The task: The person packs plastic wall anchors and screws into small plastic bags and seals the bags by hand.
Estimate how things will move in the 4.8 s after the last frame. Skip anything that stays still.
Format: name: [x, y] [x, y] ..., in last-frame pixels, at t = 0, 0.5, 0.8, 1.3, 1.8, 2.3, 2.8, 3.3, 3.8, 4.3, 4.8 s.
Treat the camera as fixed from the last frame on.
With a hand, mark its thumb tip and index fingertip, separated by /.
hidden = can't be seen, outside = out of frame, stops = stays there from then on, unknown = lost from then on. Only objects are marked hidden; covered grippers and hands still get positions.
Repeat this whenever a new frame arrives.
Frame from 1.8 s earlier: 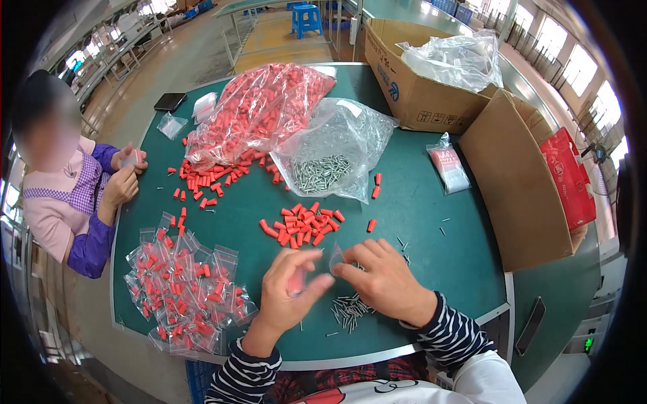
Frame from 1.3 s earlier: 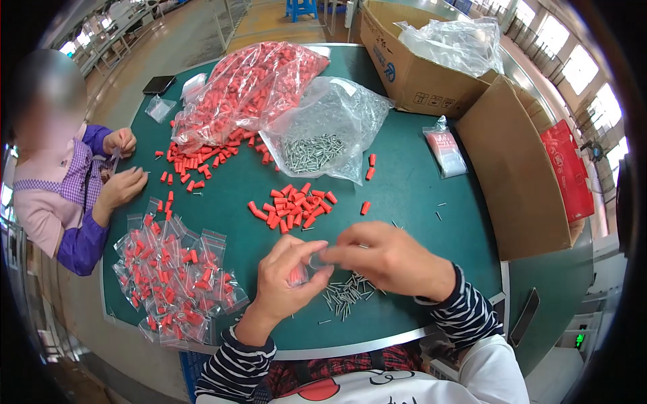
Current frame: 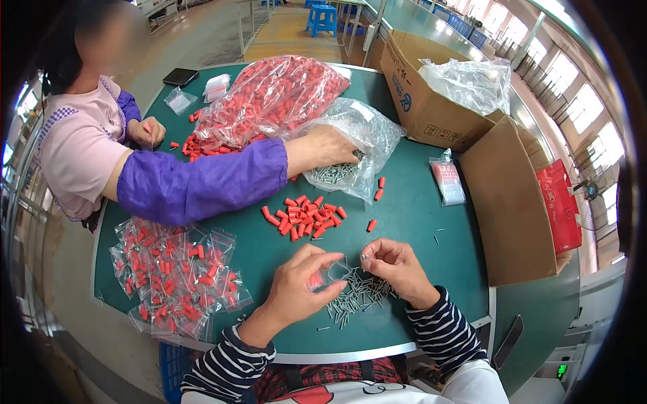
stack of empty zip bags: [314, 280] [316, 279] [315, 280] [311, 279] [312, 278] [313, 277] [313, 275] [311, 274] [309, 274] [303, 276] [300, 276]
few metal screws: [365, 258] [348, 263] [348, 267] hidden hidden hidden hidden hidden hidden hidden hidden
left hand: [341, 285]/[341, 256] [343, 286]/[340, 257] [341, 284]/[340, 256] [341, 284]/[339, 257] [342, 282]/[339, 256] [340, 282]/[336, 254] [336, 280]/[332, 251] [336, 277]/[330, 249] [339, 279]/[328, 256] [334, 273]/[326, 269] [331, 268]/[324, 263]
right hand: [362, 263]/[361, 260] [347, 268]/[345, 262] [350, 272]/[345, 266] [374, 230]/[370, 220] [377, 200]/[378, 194] [358, 257]/[357, 246] [349, 272]/[343, 259] [352, 270]/[344, 249] [347, 289]/[339, 275] [357, 275]/[354, 266] [354, 269]/[356, 263]

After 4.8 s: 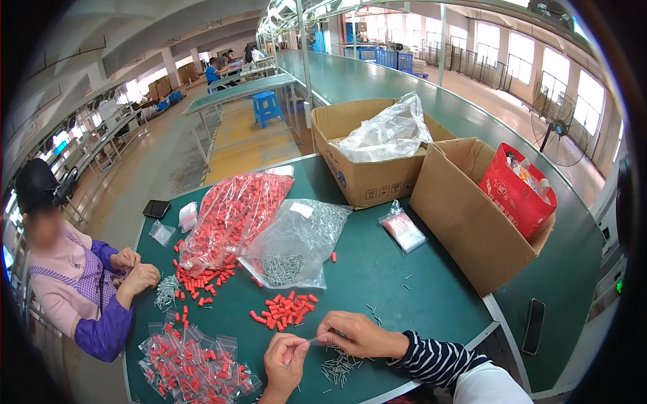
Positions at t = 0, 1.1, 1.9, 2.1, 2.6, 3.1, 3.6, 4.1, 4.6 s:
stack of empty zip bags: [287, 356] [298, 364] [293, 354] [284, 351] [285, 356] [283, 357] [292, 356] [290, 353] [296, 357]
small clear zip bag: hidden hidden [300, 351] [311, 342] [318, 346] [301, 337] [312, 348] stops
left hand: [309, 344]/[303, 342] [293, 344]/[302, 327] [283, 336]/[294, 326] [284, 336]/[292, 326] [306, 343]/[306, 341] [307, 344]/[298, 342] [308, 347]/[307, 343] [303, 343]/[301, 341] [320, 357]/[310, 335]
right hand: [322, 340]/[324, 336] [298, 355]/[296, 344] [303, 338]/[298, 331] [313, 331]/[306, 326] [315, 336]/[311, 325] [313, 340]/[310, 334] [316, 349]/[317, 342] [318, 350]/[313, 342] [334, 352]/[320, 347]

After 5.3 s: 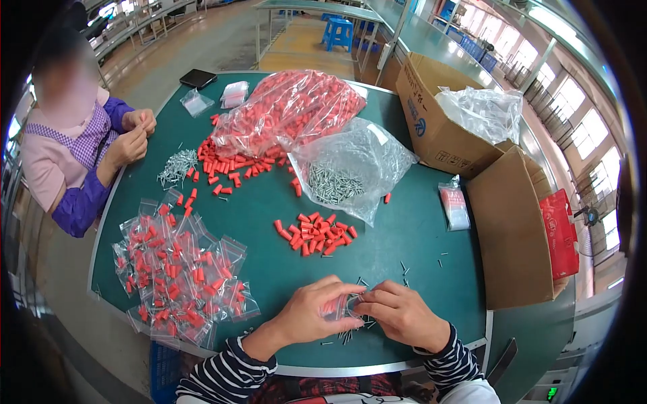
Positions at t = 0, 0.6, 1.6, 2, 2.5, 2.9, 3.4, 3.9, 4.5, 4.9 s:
stack of empty zip bags: [330, 308] [321, 294] [318, 286] stops
small clear zip bag: [350, 306] [343, 293] [336, 281] [337, 281] stops
few metal screws: hidden hidden hidden hidden hidden [373, 272] [360, 274] [354, 275] hidden hidden
left hand: [358, 323]/[359, 294] [353, 306]/[344, 282] [344, 293]/[334, 270] [345, 293]/[335, 270] [345, 294]/[335, 271] [346, 296]/[336, 273] [343, 291]/[332, 271] [343, 293]/[333, 272] [342, 293]/[333, 271] [345, 297]/[338, 271]
right hand: [375, 319]/[358, 308] [349, 249]/[346, 235] [363, 285]/[354, 267] [363, 294]/[359, 285] [362, 292]/[364, 288] [372, 279]/[372, 278] [364, 278]/[361, 269] [363, 280]/[358, 274] [355, 281]/[356, 275] [357, 286]/[353, 270]

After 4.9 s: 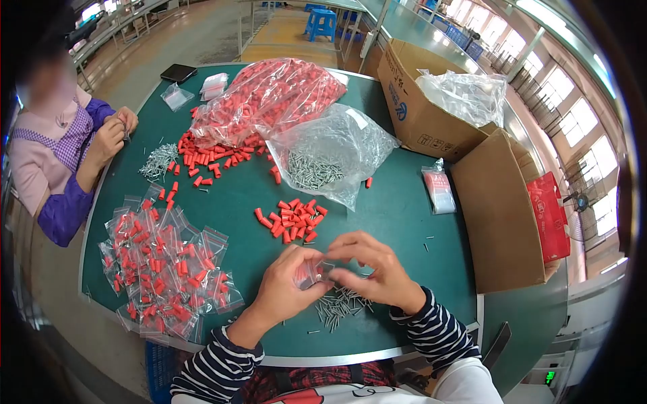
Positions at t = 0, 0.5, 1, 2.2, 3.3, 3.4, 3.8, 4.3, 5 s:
stack of empty zip bags: [303, 275] [298, 274] [295, 273] [286, 279] [287, 277] [286, 280] [293, 278] [297, 280] [296, 287]
small clear zip bag: [323, 271] [323, 269] [327, 268] [217, 292] hidden hidden hidden hidden hidden
left hand: [328, 284]/[320, 257] [317, 275]/[322, 253] [321, 267]/[322, 260] [297, 253]/[315, 235] [320, 269]/[316, 265] [321, 272]/[316, 267] [325, 270]/[324, 266] [323, 272]/[328, 262] [322, 277]/[319, 270]
right hand: [339, 271]/[334, 255] [337, 272]/[334, 265] [340, 265]/[340, 261] [309, 269]/[309, 255] [339, 264]/[339, 251] [338, 267]/[339, 253] [340, 266]/[339, 259] [335, 271]/[333, 264] [334, 277]/[333, 268]

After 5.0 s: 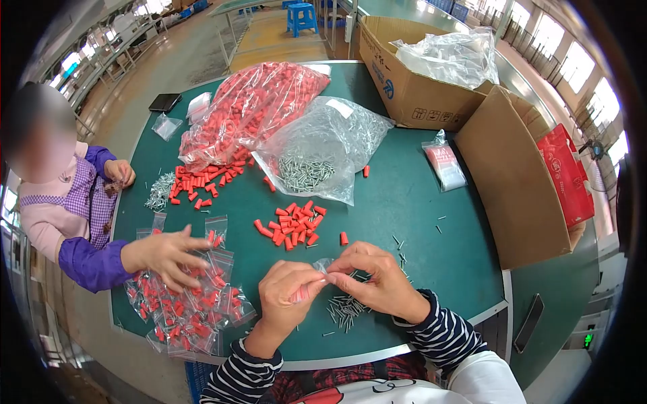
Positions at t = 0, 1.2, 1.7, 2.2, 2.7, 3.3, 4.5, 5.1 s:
stack of empty zip bags: [298, 294] [300, 282] [337, 310] [331, 278] [315, 279] [321, 285] [218, 241] [170, 343]
small clear zip bag: [323, 268] [333, 268] [360, 295] [354, 274] [339, 274] [346, 279] [233, 228] [277, 254]
few metal screws: hidden hidden hidden hidden [388, 249] [398, 262] [384, 246] [383, 245]
left hand: [325, 280]/[318, 274] [320, 270]/[318, 271] [361, 307]/[360, 283] [361, 289]/[359, 257] [351, 289]/[341, 257] [355, 289]/[349, 261] [231, 222]/[222, 218] [152, 334]/[148, 328]
right hand: [334, 280]/[332, 270] [347, 280]/[347, 273] [373, 308]/[365, 296] [407, 269]/[392, 256] [398, 248]/[397, 241] [405, 267]/[404, 258] [389, 252]/[390, 244] [387, 252]/[388, 244]

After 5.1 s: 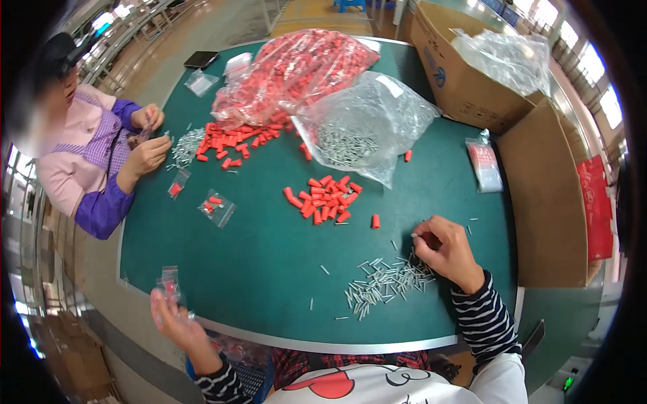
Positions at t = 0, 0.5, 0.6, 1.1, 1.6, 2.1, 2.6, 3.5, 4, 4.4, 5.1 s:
stack of empty zip bags: [174, 305] [327, 266] [333, 256] [339, 261] [332, 254] [330, 253] [323, 253] [326, 257] [314, 255] [316, 259] [329, 267]
small clear zip bag: [305, 227] [349, 260] [355, 249] [359, 256] [353, 249] [350, 250] [344, 250] [350, 248] [354, 248] [352, 253] [200, 281]
few metal screws: [414, 236] [415, 232] [419, 231] [389, 242] [374, 245] hidden hidden hidden hidden hidden hidden
left hand: [157, 294]/[154, 287] [354, 273]/[349, 242] [362, 263]/[358, 234] [364, 268]/[363, 239] [356, 263]/[354, 233] [357, 264]/[350, 235] [352, 264]/[344, 235] [347, 258]/[348, 230] [343, 250]/[341, 243] [346, 253]/[343, 245] [322, 230]/[356, 222]
right hand: [417, 244]/[419, 236] [416, 233]/[412, 233] [418, 234]/[416, 234] [394, 247]/[396, 240] [378, 247]/[382, 240] [374, 232]/[375, 218] [351, 208]/[343, 196] [361, 252]/[357, 232] [365, 248]/[363, 244] [360, 248]/[360, 247] [338, 252]/[345, 241]

